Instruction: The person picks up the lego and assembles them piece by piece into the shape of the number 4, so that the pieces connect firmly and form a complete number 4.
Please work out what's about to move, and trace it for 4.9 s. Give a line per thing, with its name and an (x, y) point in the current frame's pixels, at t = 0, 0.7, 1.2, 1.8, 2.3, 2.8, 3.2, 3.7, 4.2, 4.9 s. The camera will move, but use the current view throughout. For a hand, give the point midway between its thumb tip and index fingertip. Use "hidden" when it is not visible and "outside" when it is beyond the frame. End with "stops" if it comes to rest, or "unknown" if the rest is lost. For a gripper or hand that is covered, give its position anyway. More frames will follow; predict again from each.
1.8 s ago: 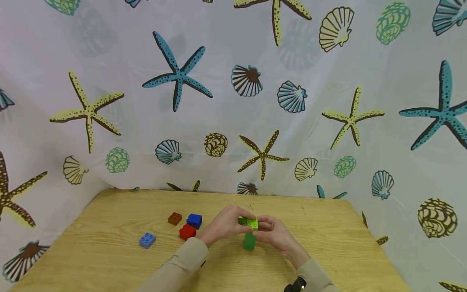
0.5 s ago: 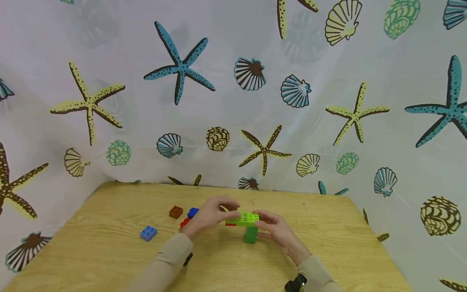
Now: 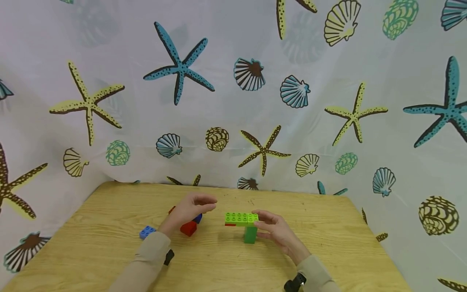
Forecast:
dark blue lego brick: (198, 218) (198, 218) (196, 215) (199, 208) (205, 202) (212, 200) (222, 201) (230, 200) (247, 207) (251, 212)
left hand: (206, 198) (191, 201) (191, 204) (192, 198) (199, 193) (206, 192) (214, 191) (221, 192) (235, 198) (239, 202)

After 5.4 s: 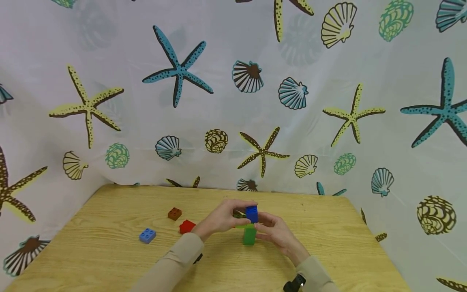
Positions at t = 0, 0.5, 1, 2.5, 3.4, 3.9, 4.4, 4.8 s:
red lego brick: (187, 227) (187, 227) (187, 227) (187, 227) (189, 229) (190, 227) (193, 217) (199, 211)
left hand: (241, 205) (242, 206) (240, 207) (197, 206) (184, 220) (184, 217) (189, 209) (195, 203)

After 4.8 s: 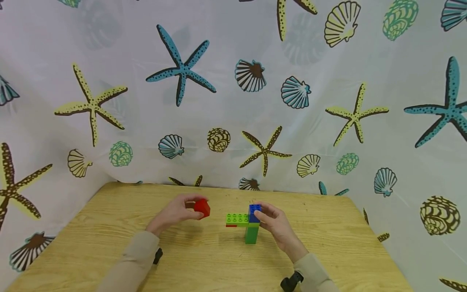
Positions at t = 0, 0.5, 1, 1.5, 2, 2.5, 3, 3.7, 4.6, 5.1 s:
red lego brick: (202, 208) (224, 208) (231, 211) stops
left hand: (197, 201) (216, 198) (223, 203) (223, 209) (224, 209) (220, 201) (201, 189) (182, 192) (174, 204) (178, 208)

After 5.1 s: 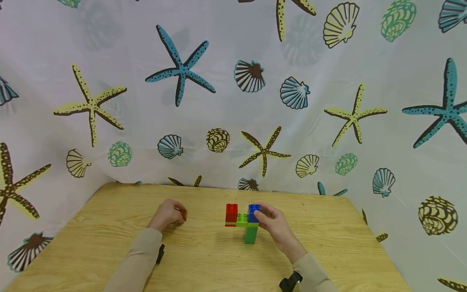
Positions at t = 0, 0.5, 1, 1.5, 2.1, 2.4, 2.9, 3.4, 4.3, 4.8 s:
brown lego brick: (182, 213) (188, 203) (198, 194) (208, 192) (231, 196) (240, 197) (251, 203) (254, 204) stops
left hand: (178, 208) (187, 199) (196, 188) (204, 185) (223, 189) (230, 192) (240, 196) (242, 198) (244, 201) (235, 195)

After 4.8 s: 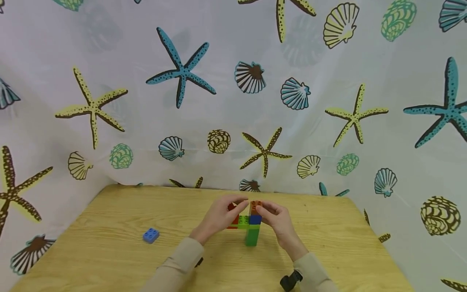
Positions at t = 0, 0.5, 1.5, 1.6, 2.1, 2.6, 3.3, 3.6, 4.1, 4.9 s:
light blue lego brick: (151, 235) (151, 235) (151, 235) (151, 235) (151, 235) (153, 235) (165, 223) (177, 215) (194, 203) (219, 204)
left hand: (236, 196) (219, 189) (175, 208) (170, 210) (157, 222) (152, 228) (166, 215) (175, 207) (191, 197) (213, 197)

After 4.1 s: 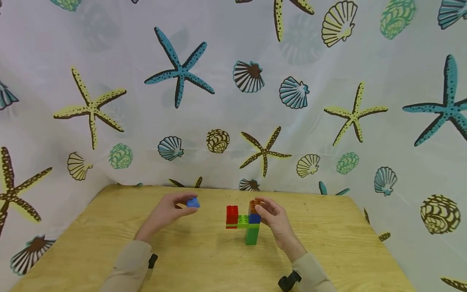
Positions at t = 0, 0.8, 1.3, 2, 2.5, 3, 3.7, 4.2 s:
green lego base with lime plate: (250, 225) (250, 226) (251, 226) (251, 226) (251, 226) (250, 226) (243, 221) (239, 222)
dark blue lego brick: (254, 219) (254, 219) (254, 218) (254, 219) (254, 219) (254, 218) (246, 212) (242, 211)
red lego brick: (232, 214) (232, 215) (232, 217) (232, 219) (232, 219) (232, 217) (224, 211) (221, 209)
brown lego brick: (255, 207) (255, 207) (254, 207) (254, 207) (255, 207) (254, 206) (247, 199) (243, 201)
light blue lego brick: (193, 203) (218, 203) (229, 203) (233, 207) (233, 208) (232, 207) (224, 199) (222, 199)
left hand: (190, 197) (212, 197) (223, 197) (224, 199) (223, 204) (224, 203) (215, 197) (211, 196)
right hand: (242, 196) (242, 196) (242, 196) (242, 196) (242, 196) (242, 197) (235, 199) (232, 201)

